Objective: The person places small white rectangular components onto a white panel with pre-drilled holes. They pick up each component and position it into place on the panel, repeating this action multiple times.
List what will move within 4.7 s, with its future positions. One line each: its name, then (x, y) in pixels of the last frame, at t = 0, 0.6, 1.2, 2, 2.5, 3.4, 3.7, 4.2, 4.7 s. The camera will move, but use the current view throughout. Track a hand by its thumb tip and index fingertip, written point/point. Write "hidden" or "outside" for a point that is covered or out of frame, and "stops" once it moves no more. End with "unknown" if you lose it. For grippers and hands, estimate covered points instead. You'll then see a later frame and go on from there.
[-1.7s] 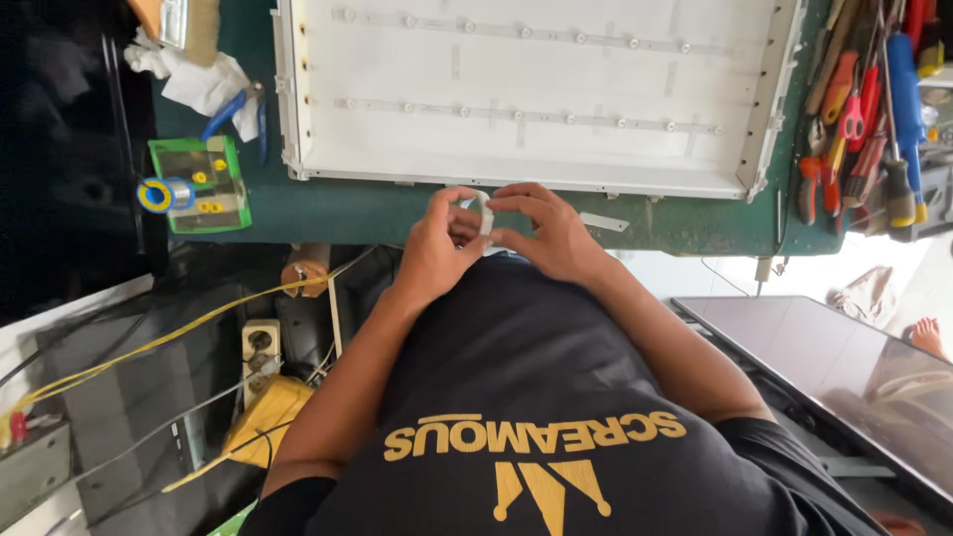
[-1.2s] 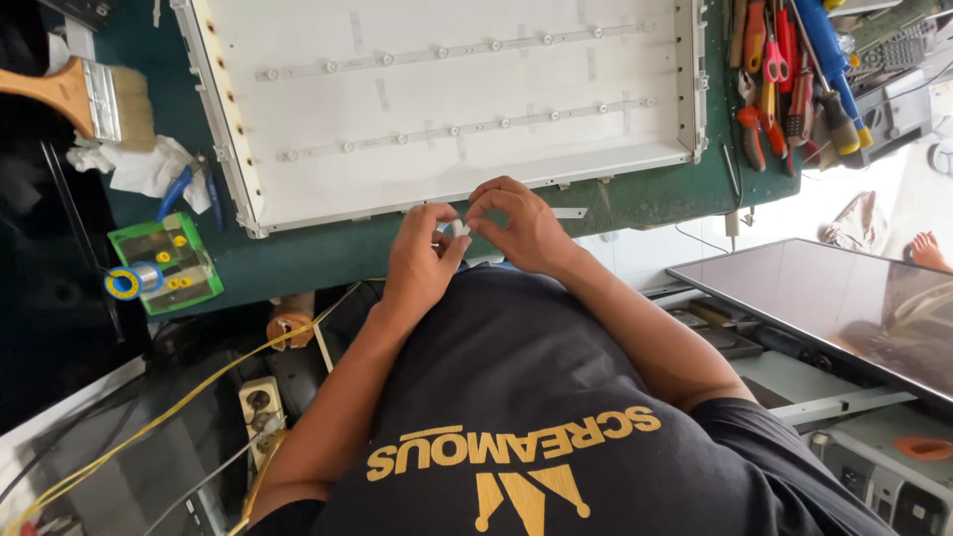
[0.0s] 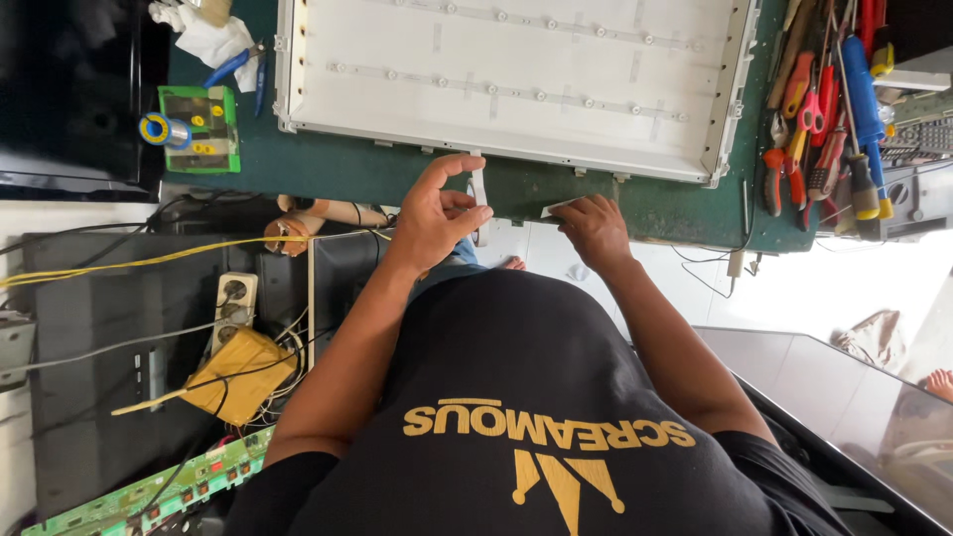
white tape roll: (475, 220) (469, 225) (477, 210) (482, 195) (483, 201) (472, 195) (477, 192) (441, 171) (388, 193)
metal cutter blade: (561, 208) (565, 206) (519, 155) (506, 167) (508, 171) (549, 184) stops
short piece of white tape: hidden hidden hidden hidden hidden (491, 162) (500, 165) (479, 99) (489, 25)
left hand: (484, 208)/(476, 161) (480, 211)/(471, 159) (490, 209)/(484, 149) (497, 198)/(500, 139) (498, 202)/(505, 146) (485, 206)/(477, 133) (489, 213)/(491, 136) (452, 173)/(439, 101) (402, 190)/(389, 142)
right hand: (561, 228)/(554, 213) (552, 215)/(554, 211) (547, 167)/(523, 161) (523, 163)/(517, 172) (521, 167)/(520, 180) (550, 178)/(554, 171) (504, 158)/(509, 146) (486, 93)/(489, 91) (493, 24)/(495, 28)

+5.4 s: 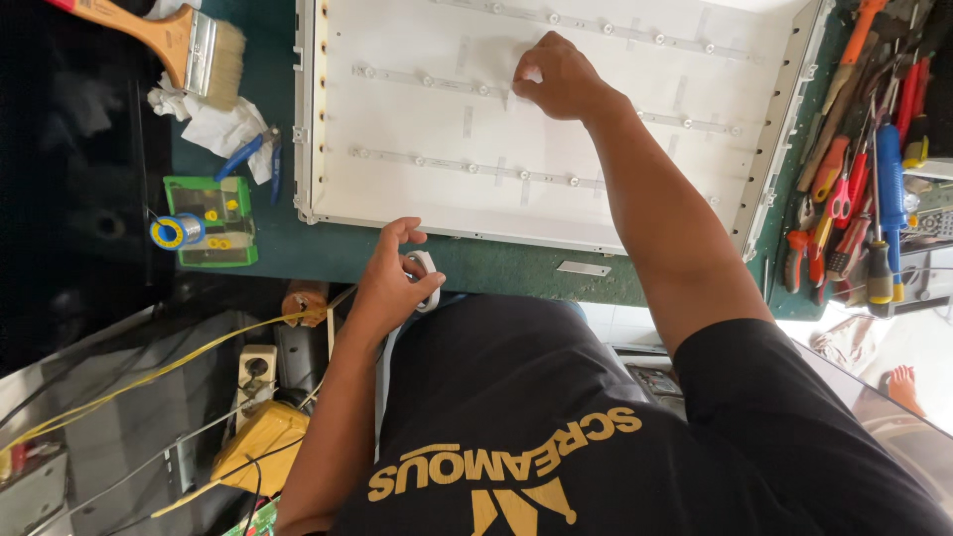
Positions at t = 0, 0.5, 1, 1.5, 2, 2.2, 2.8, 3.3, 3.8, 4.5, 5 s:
left hand: (438, 276)/(419, 223) (442, 274)/(423, 221) (442, 273)/(421, 219) (440, 273)/(419, 220) (438, 281)/(416, 230) (437, 285)/(414, 232) (437, 284)/(415, 232) (434, 282)/(411, 233) (437, 286)/(414, 235) (434, 287)/(407, 235) (443, 283)/(403, 250)
right hand: (519, 85)/(518, 89) (520, 83)/(518, 88) (514, 92)/(520, 88) (508, 95)/(524, 86) (512, 86)/(530, 69) (514, 84)/(529, 67) (512, 86)/(528, 64) (511, 74)/(524, 66) (516, 90)/(527, 94) (512, 134)/(512, 104) (512, 138)/(511, 96)

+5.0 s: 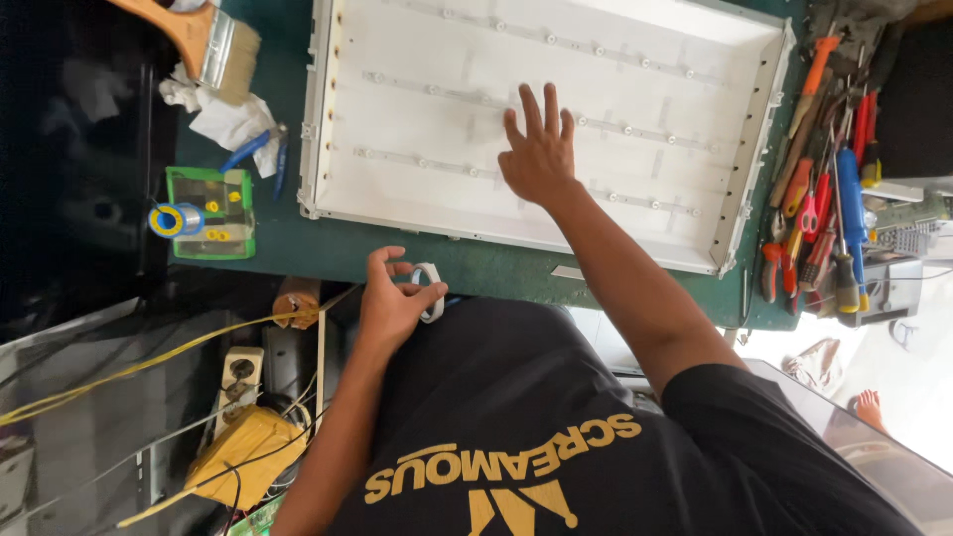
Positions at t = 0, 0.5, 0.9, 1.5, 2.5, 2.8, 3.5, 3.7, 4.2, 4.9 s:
white tape roll: (427, 290) (426, 294) (419, 287) (504, 293) (522, 390) (503, 397) (514, 384) (525, 367) (557, 352) (546, 334)
metal cutter blade: (569, 272) (569, 272) (569, 272) (569, 272) (569, 272) (569, 272) (572, 277) (603, 306) (601, 335) (603, 302)
left hand: (442, 284)/(402, 252) (438, 294)/(408, 264) (434, 298)/(409, 265) (510, 317)/(499, 273) (542, 394)/(537, 373) (511, 393)/(485, 368) (524, 392)/(496, 357) (540, 381)/(511, 341) (566, 364)/(554, 329) (563, 332)/(565, 309)
right hand: (510, 151)/(509, 113) (504, 134)/(510, 91) (512, 142)/(508, 107) (520, 310)/(519, 279) (571, 326)/(578, 293) (543, 287)/(550, 251) (568, 288)/(561, 275) (600, 314)/(593, 304) (579, 345)/(583, 339) (585, 308)/(584, 298)

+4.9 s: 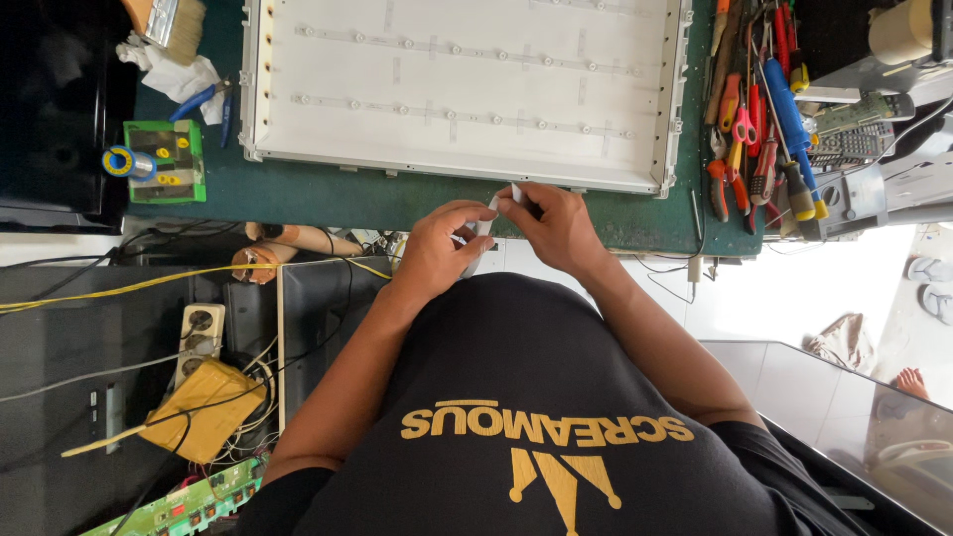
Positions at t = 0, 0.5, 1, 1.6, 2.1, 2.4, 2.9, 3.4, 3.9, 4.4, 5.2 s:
white tape roll: (475, 243) (475, 263) (475, 279) (460, 261) (415, 214) (407, 196) (410, 158) (381, 191) (385, 200) stops
metal cutter blade: (517, 194) (522, 218) (497, 250) (479, 239) (493, 204) stops
short piece of white tape: hidden hidden hidden hidden (413, 143) (402, 128) (399, 74) outside outside outside outside
left hand: (491, 240)/(491, 216) (487, 250)/(480, 205) (492, 271)/(486, 226) (481, 255)/(471, 213) (430, 213)/(425, 161) (417, 208)/(409, 156) (427, 172)/(423, 115) (396, 177)/(380, 150) (398, 187)/(383, 163) stops
right hand: (503, 204)/(505, 200) (542, 229)/(529, 218) (522, 247)/(515, 252) (503, 235)/(500, 244) (506, 206)/(501, 199) (497, 189)/(499, 182) (439, 115)/(441, 110) outside outside outside/(451, 1) (444, 13)/(453, 3)

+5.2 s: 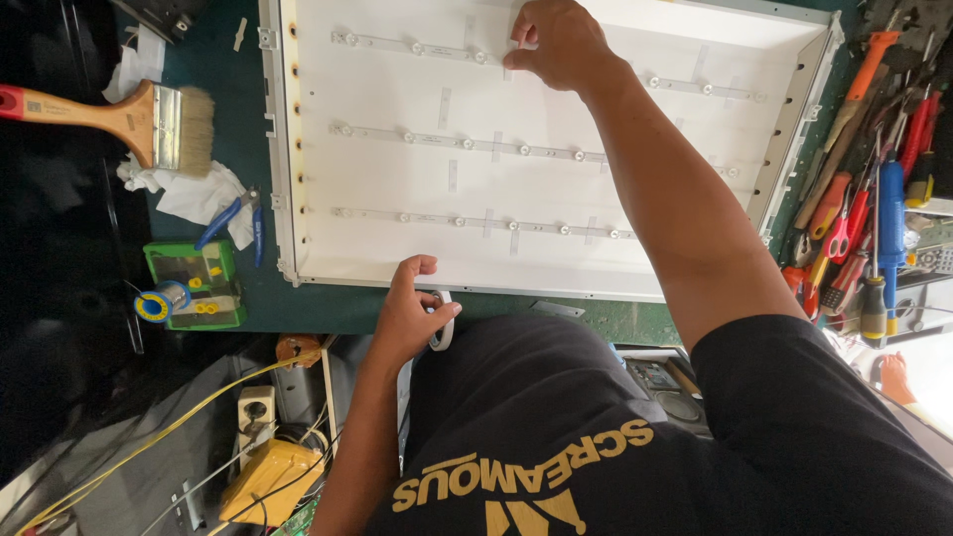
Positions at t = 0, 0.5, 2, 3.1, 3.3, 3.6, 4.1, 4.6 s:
white tape roll: (441, 319) (441, 318) (442, 318) (441, 320) (438, 326) (427, 336) (450, 336) (531, 376)
left hand: (455, 305)/(435, 265) (455, 305)/(435, 264) (455, 305)/(434, 263) (454, 308)/(432, 264) (451, 314)/(429, 272) (437, 326)/(407, 287) (465, 347)/(421, 296) (546, 392)/(527, 356)
right hand: (507, 64)/(519, 46) (509, 61)/(521, 44) (526, 33)/(531, 20) (517, 69)/(523, 63) (512, 107)/(511, 66) (515, 77)/(515, 20) (482, 326)/(483, 280) (549, 379)/(558, 353)

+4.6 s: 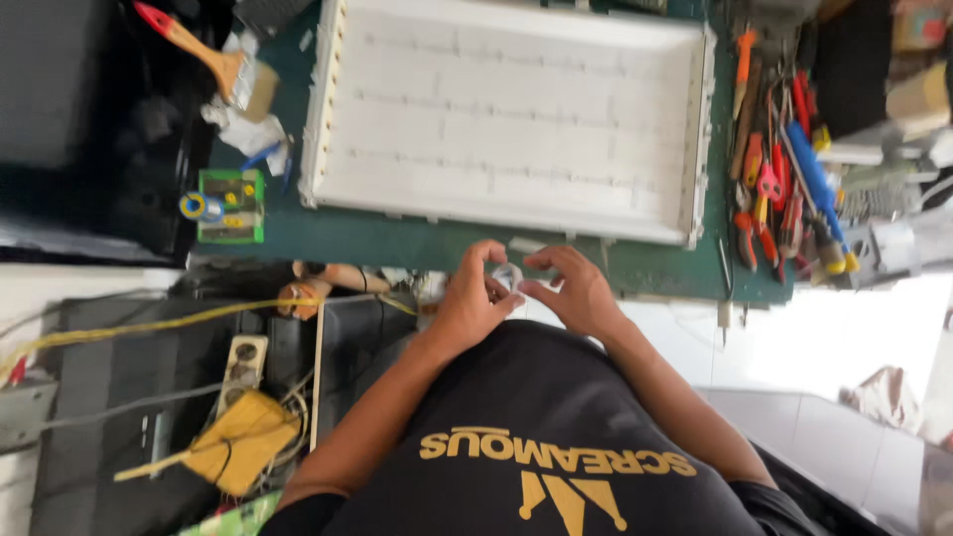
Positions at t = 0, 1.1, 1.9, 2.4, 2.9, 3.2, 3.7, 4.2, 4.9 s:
white tape roll: (505, 281) (475, 366) (437, 326) (446, 304) (451, 301) (449, 307) (441, 307) (409, 283) (384, 267)
metal cutter blade: (529, 246) (529, 246) (528, 263) (551, 252) (493, 268) (476, 279) (463, 283) (494, 257) (482, 252)
short piece of white tape: hidden hidden hidden hidden hidden hidden hidden (421, 242) (401, 231)
left hand: (519, 294)/(498, 253) (487, 372)/(483, 359) (452, 333)/(439, 288) (454, 297)/(444, 250) (462, 287)/(461, 240) (462, 293)/(461, 246) (457, 299)/(457, 251) (421, 286)/(404, 227) (400, 270)/(386, 212)
right hand: (522, 287)/(529, 264) (500, 335)/(502, 298) (542, 272)/(534, 265) (561, 267)/(557, 254) (525, 276)/(514, 276) (504, 280)/(493, 286) (490, 282)/(480, 289) (507, 258)/(502, 252) (408, 215)/(408, 215)

